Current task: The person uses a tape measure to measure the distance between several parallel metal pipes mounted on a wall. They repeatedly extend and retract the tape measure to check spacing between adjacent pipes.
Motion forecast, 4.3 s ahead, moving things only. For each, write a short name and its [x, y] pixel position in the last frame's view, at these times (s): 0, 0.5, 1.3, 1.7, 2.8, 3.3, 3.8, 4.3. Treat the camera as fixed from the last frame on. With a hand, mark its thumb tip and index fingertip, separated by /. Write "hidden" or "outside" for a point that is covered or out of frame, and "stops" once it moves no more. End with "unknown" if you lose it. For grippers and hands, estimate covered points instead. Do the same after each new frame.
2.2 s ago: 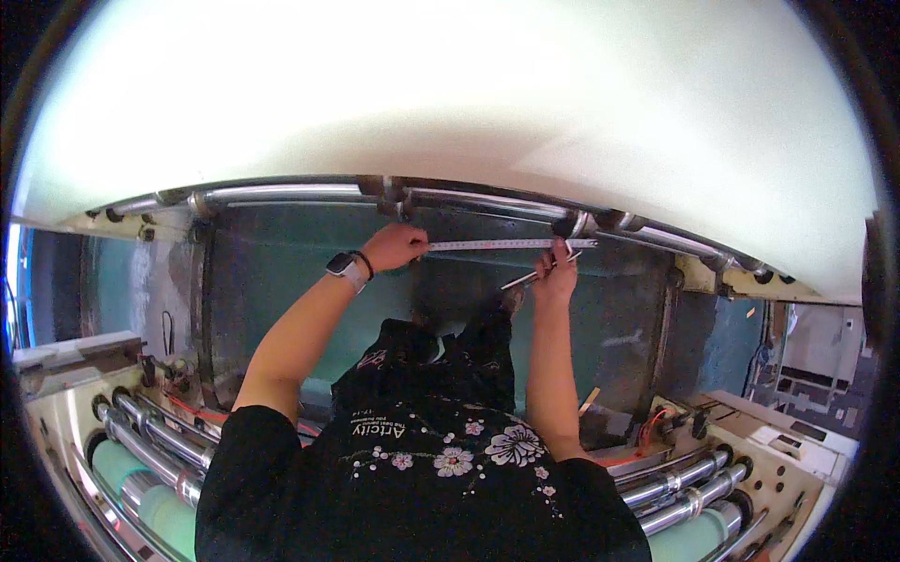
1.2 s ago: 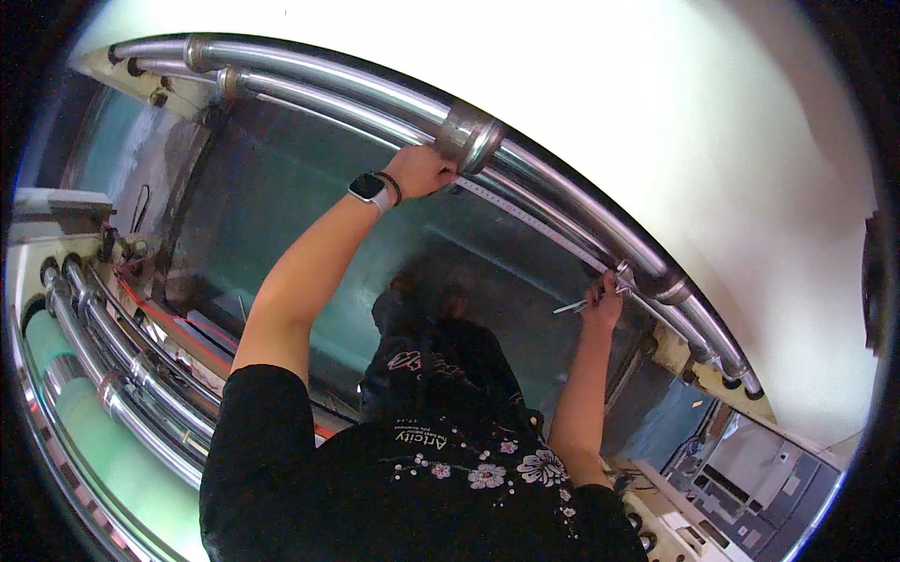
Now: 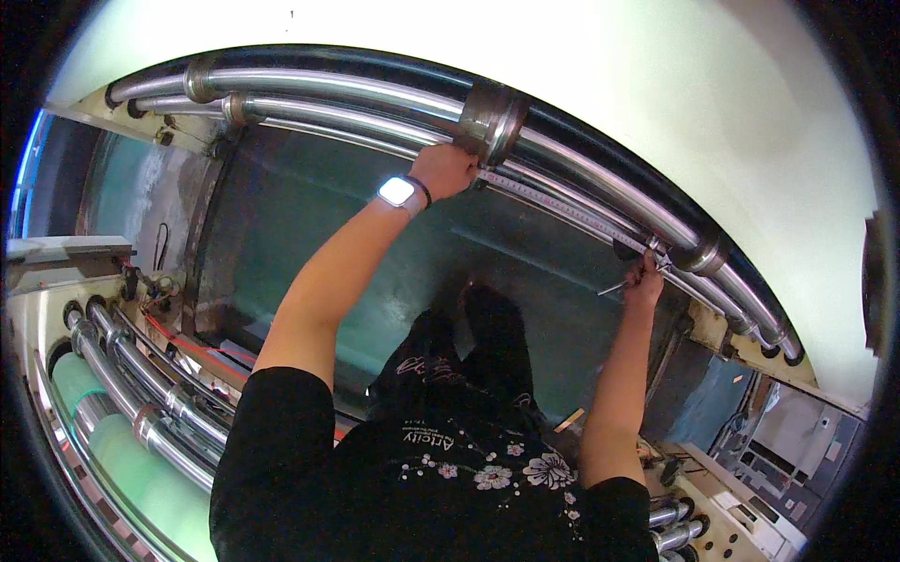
green tape measure with white blade: [555, 205] [558, 208] [565, 199] [563, 201] [570, 194] stops
left hand: [476, 171]/[470, 167] [476, 173]/[464, 171] [482, 167]/[475, 162] [483, 166]/[475, 161] [490, 159]/[480, 154] stops
right hand: [652, 250]/[648, 262] [652, 251]/[649, 260] [661, 247]/[655, 257] [661, 249]/[655, 258] [668, 252]/[665, 252] stops

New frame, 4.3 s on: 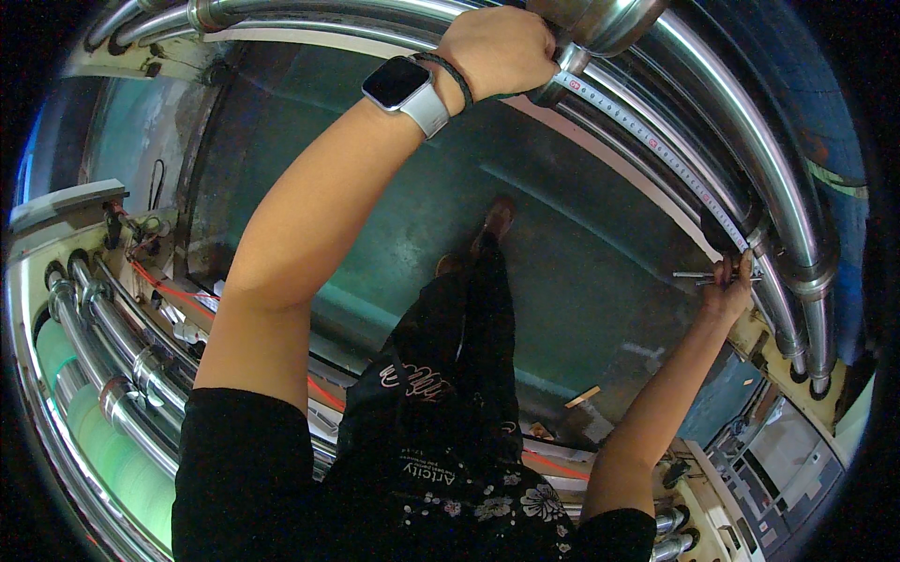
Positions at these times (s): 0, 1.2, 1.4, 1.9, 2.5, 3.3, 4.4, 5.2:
green tape measure with white blade: [654, 142] [663, 170] [665, 175] [661, 173] [665, 175] stops
metal hex keys: [712, 275] [672, 263] [673, 262] [663, 255] [664, 257] [664, 257] [666, 257] [738, 302]
left hand: [554, 69]/[540, 60] [519, 62]/[498, 61] [518, 63]/[499, 63] [516, 65]/[495, 67] [512, 63]/[491, 66] [517, 62]/[498, 68] [519, 64]/[501, 69] [503, 77]/[494, 73]
right hand: [749, 252]/[744, 253] [726, 253]/[708, 236] [727, 254]/[709, 236] [715, 245]/[695, 228] [711, 240]/[697, 233] [713, 240]/[696, 233] [717, 238]/[699, 235] [747, 276]/[746, 274]

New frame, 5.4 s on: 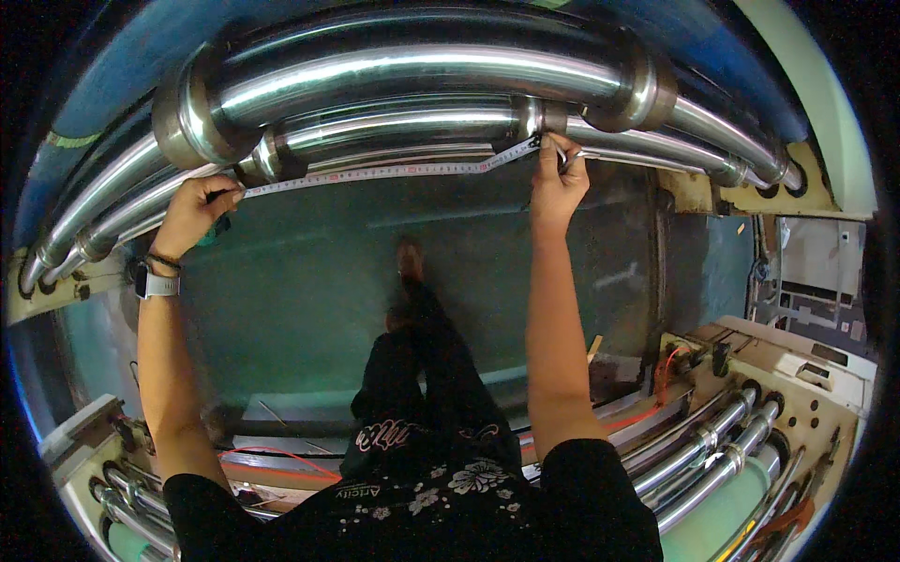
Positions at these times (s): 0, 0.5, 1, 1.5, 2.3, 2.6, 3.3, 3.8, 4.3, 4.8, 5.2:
green tape measure with white blade: [380, 173] [373, 180] [370, 180] [370, 148] [368, 139] [366, 139] [367, 148] stops
metal hex keys: [561, 166] [578, 198] [561, 201] [563, 157] [564, 166] [556, 168] [509, 211] [483, 199] [493, 192] [506, 214] [555, 173]
left hand: [237, 198]/[237, 195] [242, 237]/[242, 210] [236, 242]/[241, 210] [248, 184]/[245, 188] [257, 165]/[248, 177] [254, 163]/[247, 172] [245, 168]/[242, 178] [240, 174]/[236, 182] [242, 173]/[236, 184] [241, 174]/[237, 184] [246, 171]/[243, 179]
right hand: [545, 143]/[544, 141] [583, 155]/[587, 160] [571, 152]/[571, 154] [549, 134]/[553, 134] [562, 129]/[568, 129] [563, 130]/[569, 129] [546, 157]/[537, 172] [533, 149]/[504, 148] [532, 149]/[504, 148] [531, 162]/[529, 171] [546, 140]/[552, 144]

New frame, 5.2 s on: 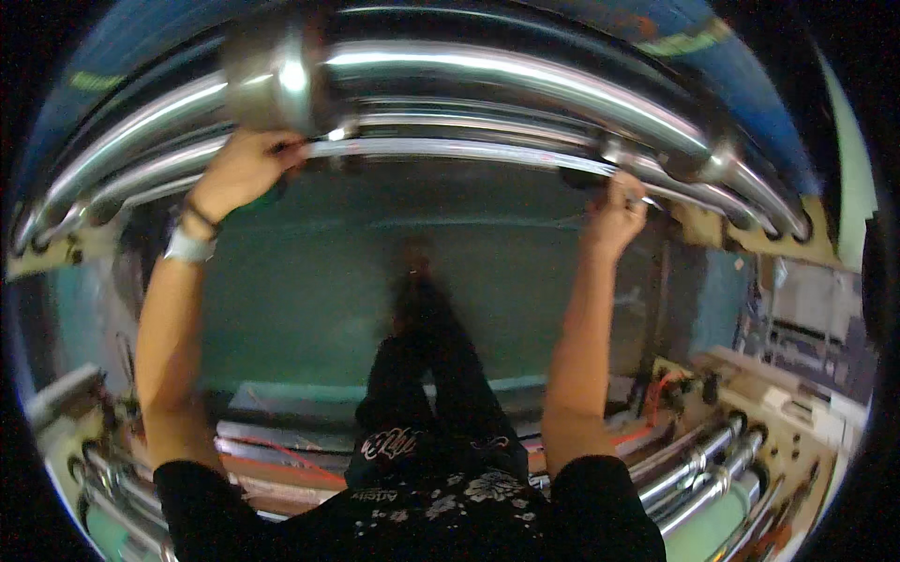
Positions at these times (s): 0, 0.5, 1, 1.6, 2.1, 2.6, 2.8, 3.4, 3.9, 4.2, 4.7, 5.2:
metal hex keys: [619, 207] [607, 211] [603, 213] [586, 219] [548, 229] [546, 227] [549, 225] [551, 233] [612, 201] stops
right hand: [616, 174]/[620, 178] [628, 174]/[627, 177] [630, 174]/[629, 179] [612, 180]/[612, 191] [602, 184]/[574, 180] [601, 183]/[574, 180] [601, 184]/[572, 178] [597, 185]/[572, 187] [610, 173]/[610, 180] [618, 174]/[615, 179] [623, 172]/[620, 181] [624, 171]/[622, 181]

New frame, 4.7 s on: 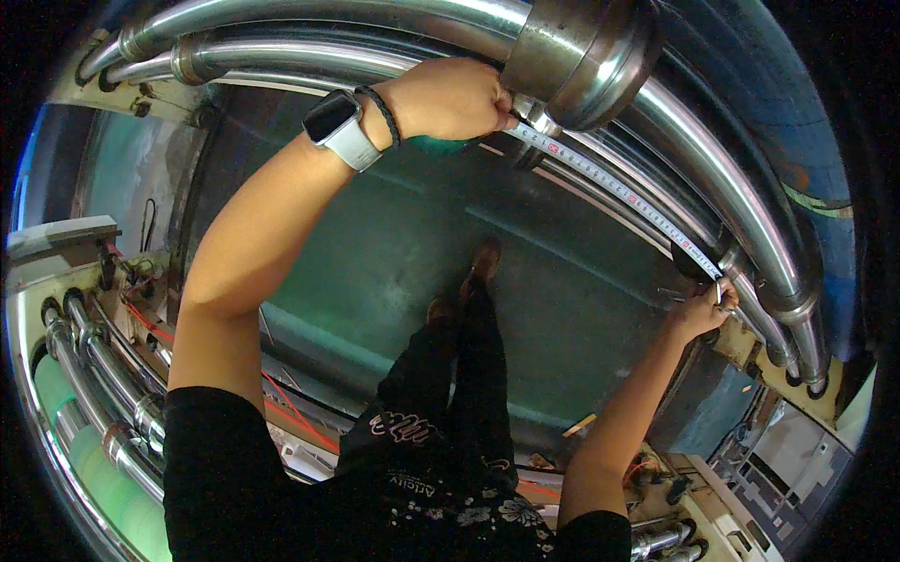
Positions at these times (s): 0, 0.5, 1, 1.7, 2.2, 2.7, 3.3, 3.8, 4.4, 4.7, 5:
left hand: [512, 120]/[487, 120] [512, 124]/[493, 123] [528, 137]/[495, 125] [533, 136]/[492, 124] [536, 136]/[496, 121] [534, 135]/[494, 121] [517, 128]/[485, 117] [512, 127]/[474, 120] [520, 130]/[482, 125] [526, 131]/[494, 126] [528, 126]/[489, 122]

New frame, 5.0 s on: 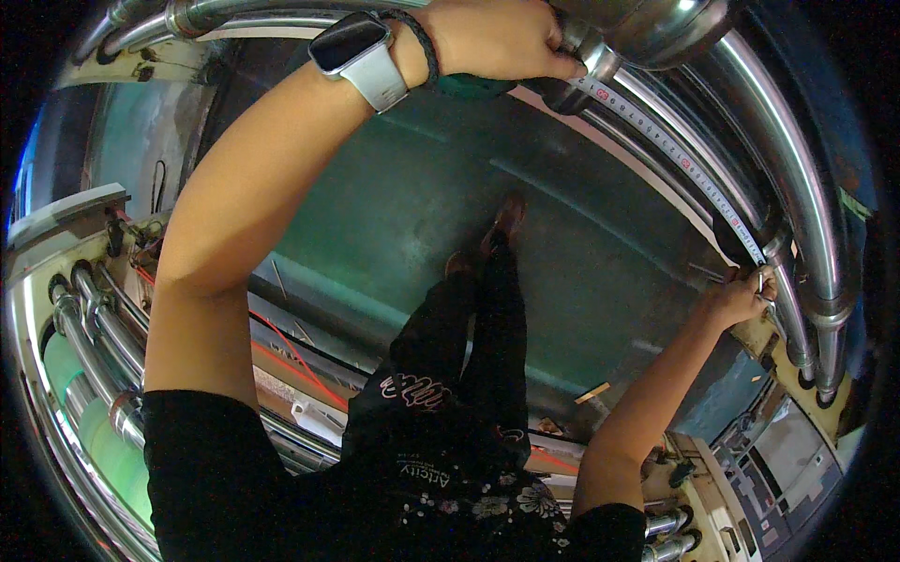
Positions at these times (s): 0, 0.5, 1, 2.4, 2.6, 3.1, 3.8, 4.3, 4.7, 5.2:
metal hex keys: [731, 281] [730, 280] [730, 278] [730, 278] [729, 278] [735, 299] [683, 267] [680, 264] [702, 290] [733, 288]
left hand: [580, 67]/[530, 60] [581, 66]/[524, 61] [581, 65]/[528, 57] [579, 63]/[530, 56] [578, 63]/[530, 55] [585, 60]/[543, 55] [558, 60]/[520, 50] [561, 63]/[520, 56] [558, 66]/[520, 52] [569, 71]/[528, 51]
right hand: [765, 266]/[762, 271] [767, 267]/[762, 272] [767, 265]/[764, 270] [768, 265]/[763, 271] [769, 264]/[763, 270] [762, 279]/[757, 279] [747, 264]/[720, 230] [743, 262]/[718, 230] [747, 274]/[734, 271] [760, 261]/[760, 272]

